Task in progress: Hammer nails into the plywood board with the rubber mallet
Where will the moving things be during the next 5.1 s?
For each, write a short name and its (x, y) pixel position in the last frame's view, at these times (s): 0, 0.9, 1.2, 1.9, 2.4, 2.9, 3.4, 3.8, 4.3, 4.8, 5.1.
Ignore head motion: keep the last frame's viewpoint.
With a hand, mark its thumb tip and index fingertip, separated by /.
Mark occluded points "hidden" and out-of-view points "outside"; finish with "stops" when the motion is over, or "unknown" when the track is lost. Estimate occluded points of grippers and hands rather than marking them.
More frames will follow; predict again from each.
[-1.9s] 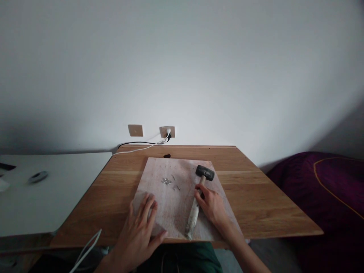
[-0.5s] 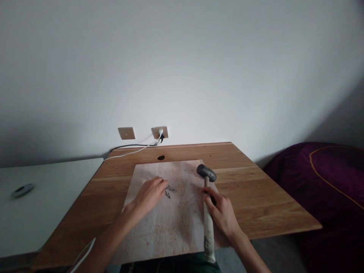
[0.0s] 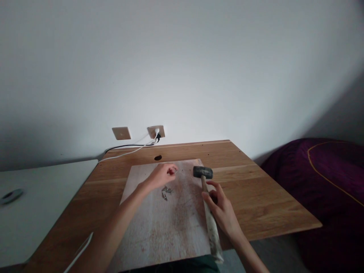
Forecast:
black rubber mallet with wooden handle: (206, 195) (208, 194) (207, 194) (206, 194) (207, 193) (211, 193) (209, 192) (209, 192) (210, 193) (212, 181) (209, 178)
small metal nail: (176, 170) (191, 166) (191, 167) stops
left hand: (172, 176)/(178, 173) (188, 168)/(192, 167) (188, 169)/(193, 167) (189, 167)/(191, 168) (187, 168)/(192, 169) (190, 171)/(193, 167) (188, 170)/(191, 171) (189, 170)/(190, 172) (191, 169)/(191, 170) (191, 170)/(191, 169) (193, 174)/(191, 163)
right hand: (205, 192)/(205, 185) (207, 190)/(209, 184) (206, 190)/(208, 184) (205, 191)/(207, 186) (204, 190)/(207, 185) (214, 197)/(206, 198) (209, 198)/(204, 197) (211, 197)/(205, 196) (214, 196)/(208, 196) (208, 187)/(210, 187) (203, 186)/(206, 188)

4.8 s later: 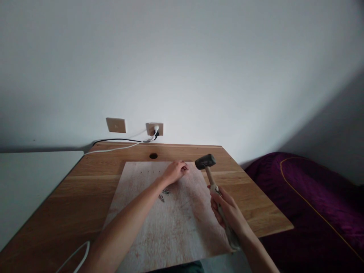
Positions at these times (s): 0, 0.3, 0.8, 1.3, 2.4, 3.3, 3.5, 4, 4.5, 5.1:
black rubber mallet with wooden handle: (213, 184) (210, 181) (203, 183) (204, 181) (206, 174) (209, 177) (209, 175) (201, 179) (203, 178) (207, 179)
left hand: (188, 171)/(188, 171) (189, 175)/(188, 164) (189, 175)/(187, 168) (189, 173)/(187, 167) (190, 176)/(188, 164) (189, 174)/(190, 168) (190, 177)/(189, 165) (190, 176)/(188, 166) (188, 170)/(188, 172) (189, 175)/(187, 166)
right hand: (210, 190)/(209, 190) (205, 189)/(205, 191) (200, 192)/(200, 189) (202, 188)/(202, 187) (202, 179)/(201, 176) (204, 176)/(204, 180) (202, 175)/(202, 179) (195, 175)/(196, 178) (200, 174)/(200, 178) (201, 175)/(200, 178)

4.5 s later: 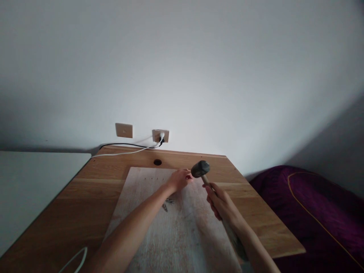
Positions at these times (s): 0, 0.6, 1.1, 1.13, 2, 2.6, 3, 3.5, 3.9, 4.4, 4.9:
black rubber mallet with wooden handle: (209, 189) (212, 190) (213, 190) (214, 190) (213, 184) (211, 192) (210, 185) (206, 192) (210, 201) stops
left hand: (192, 179)/(193, 181) (193, 185)/(191, 175) (191, 180)/(192, 180) (191, 180)/(192, 180) (195, 185)/(191, 173) (191, 179)/(193, 180) (194, 187)/(193, 173) (194, 186)/(193, 174) (198, 189)/(194, 173) (175, 193)/(181, 191) (163, 200)/(170, 201)
right hand: (206, 185)/(205, 188) (206, 185)/(205, 189) (207, 186)/(205, 188) (208, 186)/(205, 187) (206, 181)/(204, 183) (206, 187)/(204, 188) (203, 182)/(202, 183) (201, 187)/(201, 189) (206, 196)/(204, 193) stops

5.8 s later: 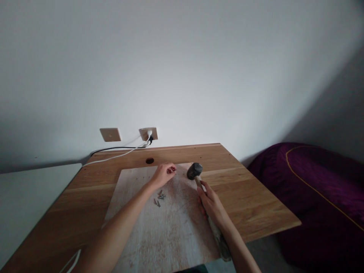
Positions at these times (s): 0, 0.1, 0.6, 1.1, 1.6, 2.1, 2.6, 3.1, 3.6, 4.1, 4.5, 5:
black rubber mallet with wooden handle: (201, 191) (201, 191) (201, 190) (201, 191) (201, 189) (201, 189) (202, 190) (201, 190) (201, 189) (188, 181) (194, 182) (190, 178)
left hand: (175, 172)/(176, 171) (175, 172)/(177, 172) (176, 172)/(176, 172) (178, 173)/(177, 174) (178, 174)/(176, 175) (176, 173)/(178, 175) (178, 175)/(177, 173) (176, 173)/(177, 174) (177, 175)/(177, 171) (179, 179)/(176, 161) (177, 175)/(176, 173) (179, 178)/(177, 165)
right hand: (197, 187)/(195, 183) (197, 187)/(195, 183) (196, 187)/(195, 184) (196, 187)/(196, 182) (197, 187)/(196, 185) (197, 185)/(197, 185) (197, 185)/(197, 184) (196, 185)/(196, 183) (195, 183)/(196, 188) (182, 176)/(181, 180) (188, 178)/(187, 179) (184, 175)/(183, 177)

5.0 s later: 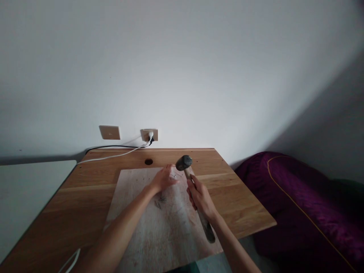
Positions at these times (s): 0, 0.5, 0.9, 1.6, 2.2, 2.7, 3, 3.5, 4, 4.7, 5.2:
black rubber mallet with wooden handle: (191, 183) (189, 187) (195, 187) (189, 186) (192, 183) (189, 185) (198, 197) (200, 204) stops
left hand: (178, 181)/(176, 168) (177, 179)/(176, 169) (175, 176)/(177, 179) (177, 179)/(176, 170) (176, 177)/(176, 176) (179, 181)/(177, 167) (181, 182)/(175, 170) (156, 193)/(172, 195) (165, 181)/(170, 177) (169, 174)/(168, 177) (170, 177)/(170, 178)
right hand: (186, 180)/(184, 181) (184, 184)/(182, 187) (191, 182)/(189, 182) (184, 182)/(182, 182) (188, 180)/(185, 178) (183, 182)/(181, 182) (193, 194)/(191, 191) (197, 199)/(193, 199) (197, 198)/(193, 198) (198, 199)/(194, 201) (198, 199)/(194, 202)

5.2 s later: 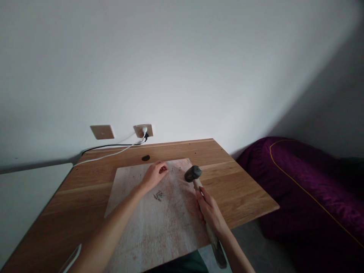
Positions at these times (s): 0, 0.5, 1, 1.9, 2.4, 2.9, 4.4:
black rubber mallet with wooden handle: (200, 193) (199, 193) (191, 185) (179, 180) (177, 181) (179, 181) hidden
left hand: (167, 171)/(167, 172) (166, 172)/(168, 167) (166, 172)/(167, 169) (165, 171)/(166, 172) (167, 175)/(166, 163) (165, 171)/(165, 172) (157, 188)/(165, 189)
right hand: (195, 191)/(193, 194) (194, 191)/(193, 195) (184, 182)/(186, 186) (173, 176)/(174, 179) stops

